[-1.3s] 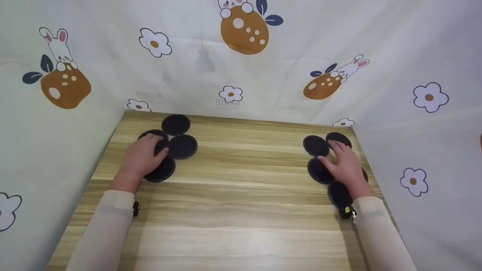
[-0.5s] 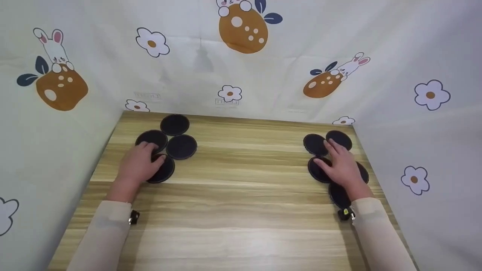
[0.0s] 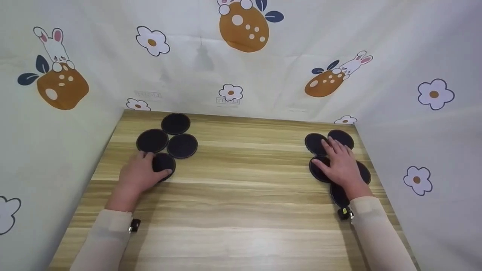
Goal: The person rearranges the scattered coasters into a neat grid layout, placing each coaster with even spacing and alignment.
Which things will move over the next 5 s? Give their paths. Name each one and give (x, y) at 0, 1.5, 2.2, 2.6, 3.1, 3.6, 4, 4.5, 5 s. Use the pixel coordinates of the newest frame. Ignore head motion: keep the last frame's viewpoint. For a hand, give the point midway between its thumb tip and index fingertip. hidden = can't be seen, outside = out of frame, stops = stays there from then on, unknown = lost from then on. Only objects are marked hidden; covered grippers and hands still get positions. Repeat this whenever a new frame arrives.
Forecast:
black round coaster: (160, 167) (165, 161) (182, 146) (190, 139) (202, 132) (210, 126) (215, 123) stops
left hand: (158, 165) (162, 164) (180, 148) (189, 142) (201, 135) (209, 129) (214, 126) stops

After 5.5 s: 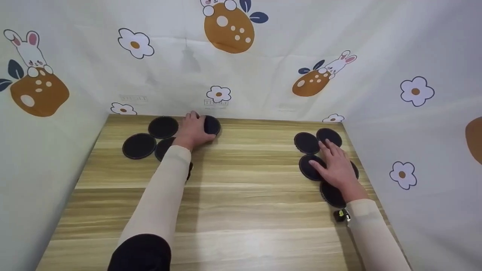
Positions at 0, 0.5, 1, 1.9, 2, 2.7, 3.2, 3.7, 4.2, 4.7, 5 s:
left hand: (206, 130) (206, 131) (206, 130) (200, 131) (197, 133) (174, 147) (170, 150) stops

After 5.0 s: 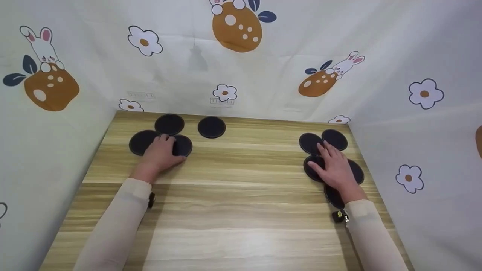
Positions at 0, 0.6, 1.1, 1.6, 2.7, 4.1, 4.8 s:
black round coaster: (177, 147) (178, 148) (184, 143) (197, 138) (231, 131) (239, 123) (238, 126)
left hand: (177, 150) (178, 151) (182, 146) (197, 141) (230, 134) (238, 126) (237, 129)

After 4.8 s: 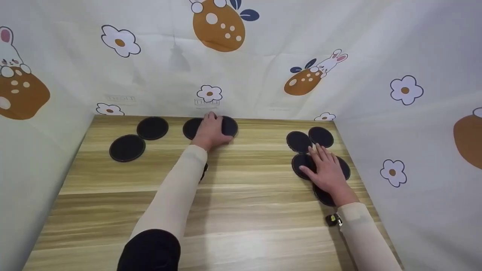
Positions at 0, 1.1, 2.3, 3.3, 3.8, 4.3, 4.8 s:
left hand: (224, 130) (224, 131) (217, 129) (187, 141) (199, 145) (204, 148) unknown

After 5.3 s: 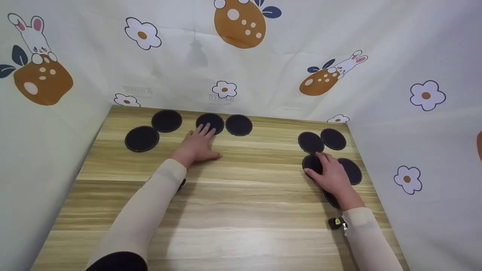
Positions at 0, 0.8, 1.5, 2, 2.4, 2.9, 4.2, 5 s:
black round coaster: (316, 166) (316, 167) (312, 166) (306, 159) (300, 152) (293, 145) (276, 125) (269, 123)
right hand: (308, 163) (308, 167) (305, 168) (299, 160) (294, 154) (286, 147) (268, 127) (263, 124)

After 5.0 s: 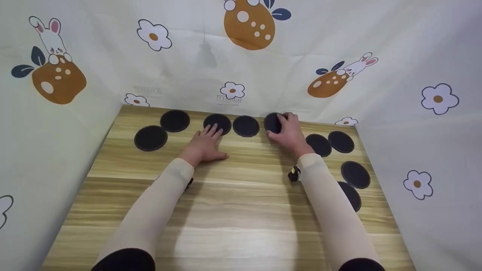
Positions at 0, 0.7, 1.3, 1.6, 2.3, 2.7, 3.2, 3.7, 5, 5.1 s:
right hand: (270, 125) (267, 126) (265, 129) (266, 130) (265, 129) (270, 131) (290, 146) (314, 166) (343, 194) (341, 195)

